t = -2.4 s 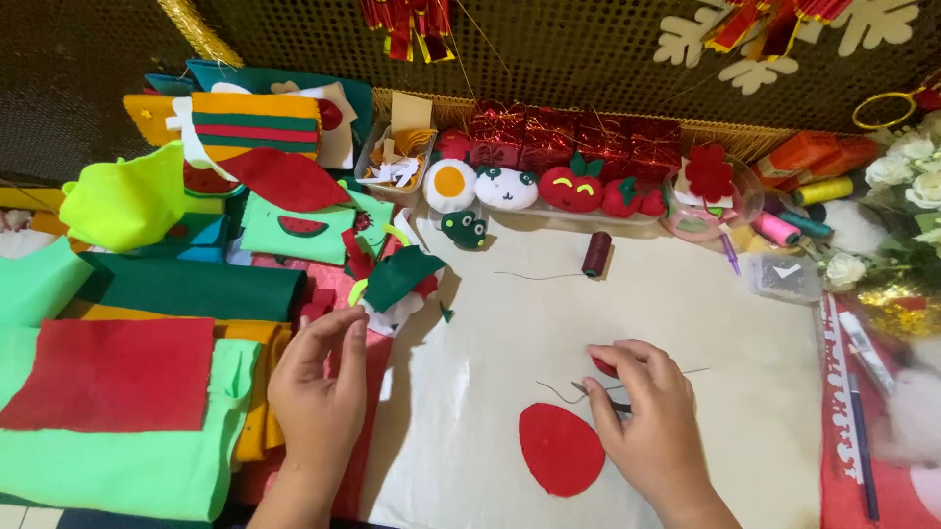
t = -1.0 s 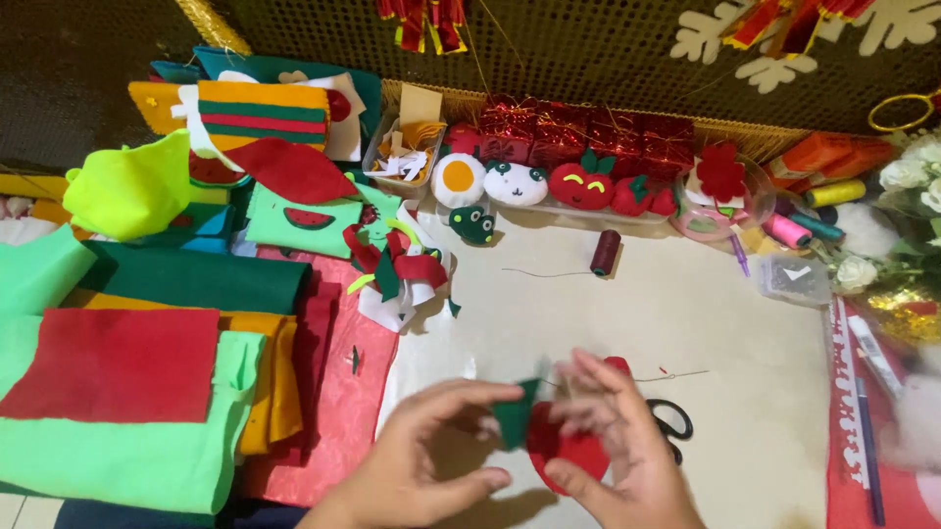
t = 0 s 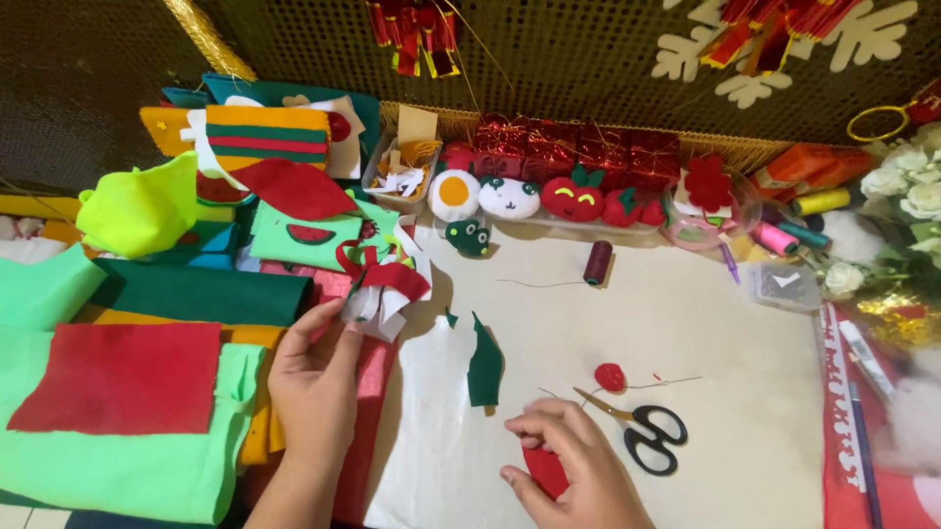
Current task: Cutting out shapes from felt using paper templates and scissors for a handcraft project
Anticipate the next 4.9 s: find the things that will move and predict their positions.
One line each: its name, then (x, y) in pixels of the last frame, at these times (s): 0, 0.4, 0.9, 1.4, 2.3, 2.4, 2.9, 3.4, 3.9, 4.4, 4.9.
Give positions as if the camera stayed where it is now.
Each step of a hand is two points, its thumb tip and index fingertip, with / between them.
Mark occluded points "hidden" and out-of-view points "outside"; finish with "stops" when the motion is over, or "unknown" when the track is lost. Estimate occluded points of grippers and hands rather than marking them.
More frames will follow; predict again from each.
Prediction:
dark green felt piece: (484, 364) (484, 364) (473, 371) (504, 397) (505, 410) (501, 421) (475, 416) (477, 406) (525, 463) (542, 467) (535, 460)
black-handled scissors: (638, 425) (638, 425) (638, 425) (638, 425) (638, 425) (638, 425) (636, 425) (687, 449) (618, 462) (602, 470) (587, 467)
left hand: (354, 326)/(341, 302) (433, 368)/(428, 350) (470, 392)/(463, 341) (492, 416)/(497, 383) (445, 400)/(432, 376) (480, 430)/(456, 374) (485, 435)/(465, 396) (475, 423)/(474, 395) (514, 454)/(517, 456) (531, 473)/(526, 466) (529, 461)/(530, 442)
right hand: (504, 476)/(507, 431) (478, 484)/(484, 398) (495, 465)/(502, 425) (498, 456)/(522, 391) (545, 452)/(516, 445) (534, 459)/(521, 435) (652, 455)/(660, 417) (703, 481)/(706, 444) (546, 513)/(603, 439) (542, 492)/(587, 446) (537, 480)/(579, 437)

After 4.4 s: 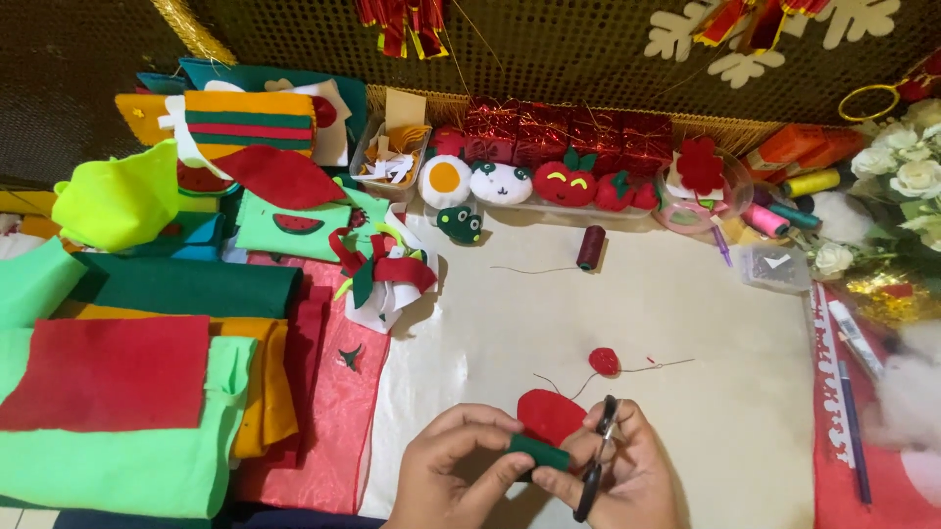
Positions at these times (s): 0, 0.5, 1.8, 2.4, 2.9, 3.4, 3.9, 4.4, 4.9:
dark green felt piece: (538, 451) (531, 444) (541, 431) (535, 426) (530, 426) (530, 426) (530, 425) (535, 428) (527, 431)
black-handled scissors: (598, 453) (582, 449) (639, 465) (588, 438) (575, 427) (575, 427) (573, 426) (590, 425) (607, 423)
left hand: (528, 458)/(522, 450) (525, 446)/(525, 427) (530, 457)/(512, 406) (520, 437)/(506, 405) (521, 434)/(517, 412) (521, 434)/(518, 412) (521, 434)/(519, 412) (523, 436)/(513, 416) (517, 457)/(536, 418)
right hand: (538, 476)/(582, 429) (533, 464)/(574, 420) (582, 459)/(640, 429) (536, 445)/(583, 412) (530, 437)/(575, 412) (530, 437)/(573, 410) (528, 436)/(572, 413) (544, 424)/(583, 405) (566, 417)/(592, 392)

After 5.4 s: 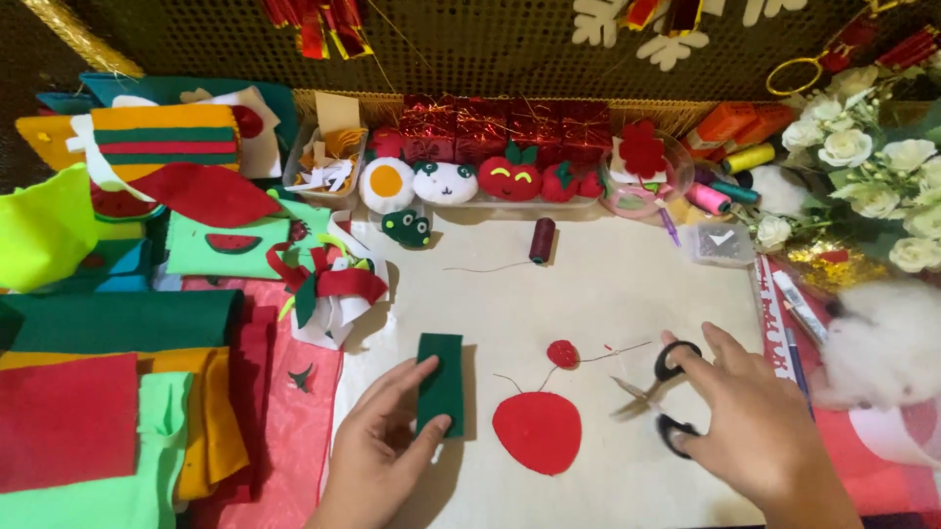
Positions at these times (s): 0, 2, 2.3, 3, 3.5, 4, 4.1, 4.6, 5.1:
black-handled scissors: (659, 398) (636, 397) stops
right hand: (670, 436)/(667, 354) (605, 389)/(600, 385) (613, 386)/(607, 381) (659, 352)/(661, 348) (656, 359)/(652, 355) (643, 363)/(640, 356) (641, 363)/(638, 357) (633, 366)/(630, 360) (657, 365)/(659, 348)

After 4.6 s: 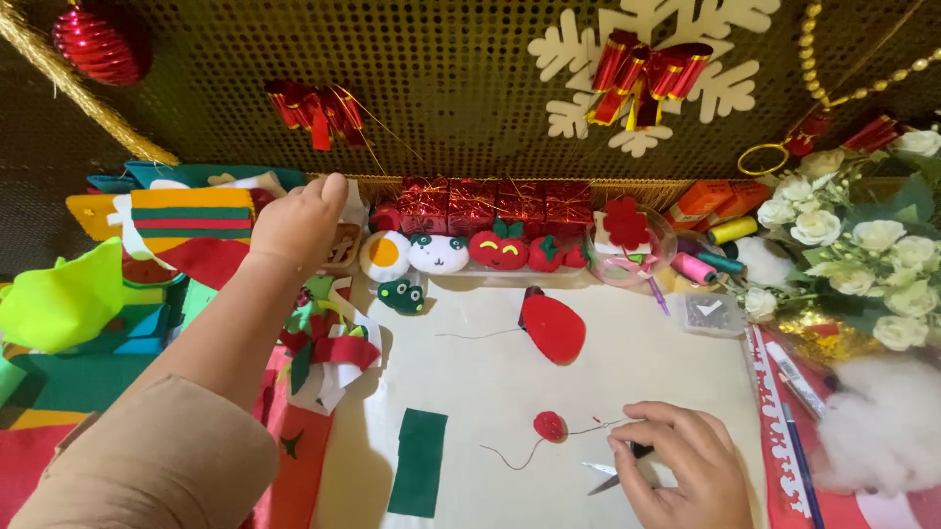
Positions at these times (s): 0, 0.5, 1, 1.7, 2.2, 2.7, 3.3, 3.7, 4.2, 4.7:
dark green felt piece: (418, 463) (418, 463) (418, 463) (418, 463) (418, 463) (418, 463) (418, 463) (418, 463) (418, 463) (421, 487)
black-handled scissors: (625, 472) (625, 472) (642, 482) (429, 267) (384, 241) (370, 231) (368, 228) (561, 391) (625, 457) (626, 458)
small white paper piece: hidden hidden hidden hidden (328, 216) (325, 216) (295, 198) (331, 350) (485, 515) (489, 518)
left hand: (315, 228)/(332, 199) (321, 237)/(349, 197) (299, 182)/(321, 191) (296, 223)/(333, 218) (294, 233)/(323, 229) (294, 232)/(317, 228) (278, 219)/(292, 199) (326, 373)/(322, 323) outside/(480, 491) (420, 498)/(415, 462)
right hand: (619, 443)/(616, 436) (645, 442)/(646, 424) (670, 501)/(659, 449) (424, 279)/(459, 230) (387, 257)/(409, 212) (384, 247)/(398, 227) (377, 254)/(397, 221) (573, 421)/(601, 399) (625, 499)/(641, 481) outside

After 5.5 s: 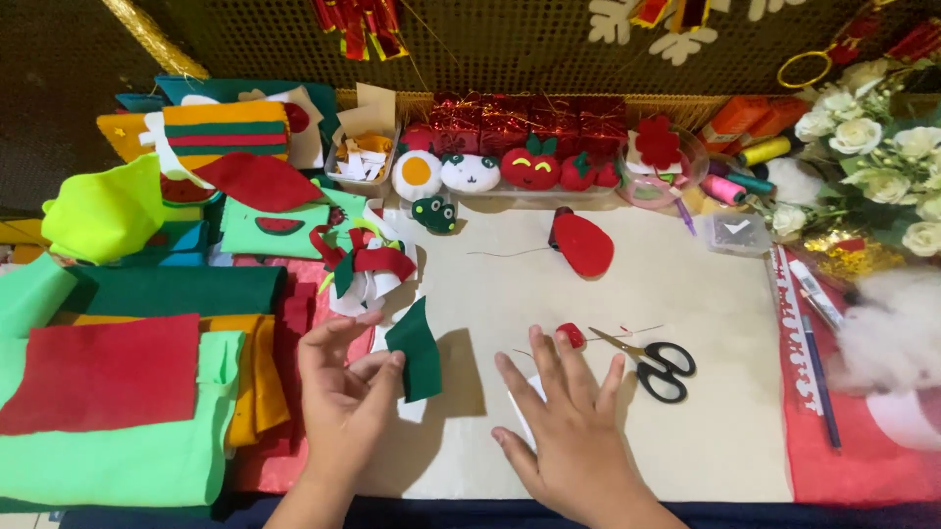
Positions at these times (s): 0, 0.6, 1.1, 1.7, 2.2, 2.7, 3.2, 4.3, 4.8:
dark green felt piece: (416, 350) (497, 406) (511, 418) (512, 413) (513, 418) (510, 421) (512, 418) (475, 373) (475, 391)
small white paper piece: (526, 403) (548, 431) (547, 454) (521, 426) (517, 429) (519, 424) (538, 418) (549, 411) (549, 411)
left hand: (395, 361)/(354, 328) (481, 418)/(491, 373) (513, 452)/(513, 408) (517, 452)/(517, 421) (514, 454)/(512, 397) (510, 440)/(502, 406) (512, 452)/(521, 413) (535, 486)/(534, 410) (484, 423)/(465, 359)
right hand: (494, 435)/(491, 360) (539, 494)/(547, 422) (569, 457)/(561, 456) (532, 451)/(520, 429) (534, 447)/(531, 419) (527, 444)/(528, 414) (526, 439)/(534, 424) (815, 360)/(831, 345) (835, 359)/(844, 339)

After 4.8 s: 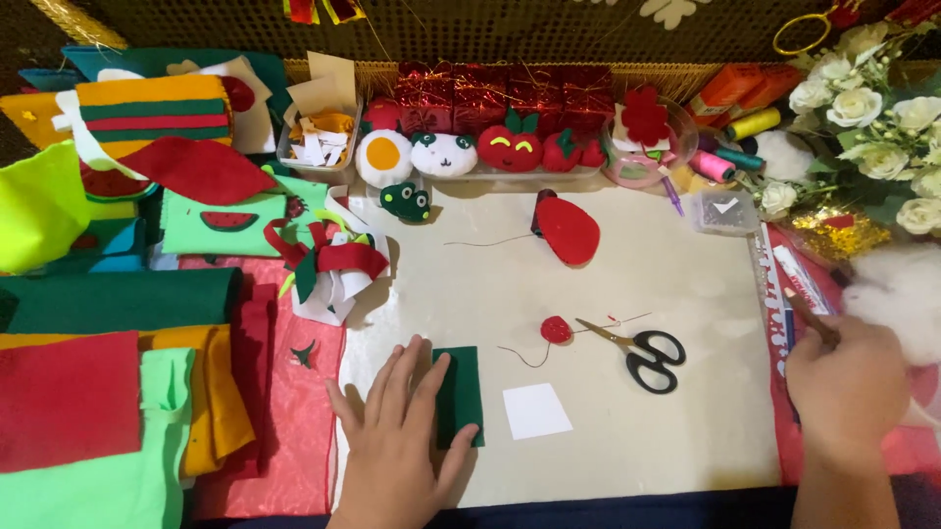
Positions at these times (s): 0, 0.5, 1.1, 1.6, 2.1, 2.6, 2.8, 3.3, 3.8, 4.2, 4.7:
dark green felt piece: (459, 395) (456, 374) stops
brown pencil: (810, 317) (639, 420) (605, 426) (600, 427) (602, 429) (600, 428) (600, 429) (600, 430) (595, 425) (598, 425) (603, 432)
left hand: (470, 428)/(447, 362) (513, 477)/(517, 429) stops
right hand: (819, 337)/(828, 317) (618, 435)/(613, 396) (573, 416)/(570, 422) (569, 419)/(566, 423) (572, 419)/(566, 421) (571, 418)/(566, 421) (570, 418)/(563, 421) (571, 420)/(565, 421) (569, 416)/(559, 418) (572, 415)/(565, 418) (574, 420)/(569, 422)

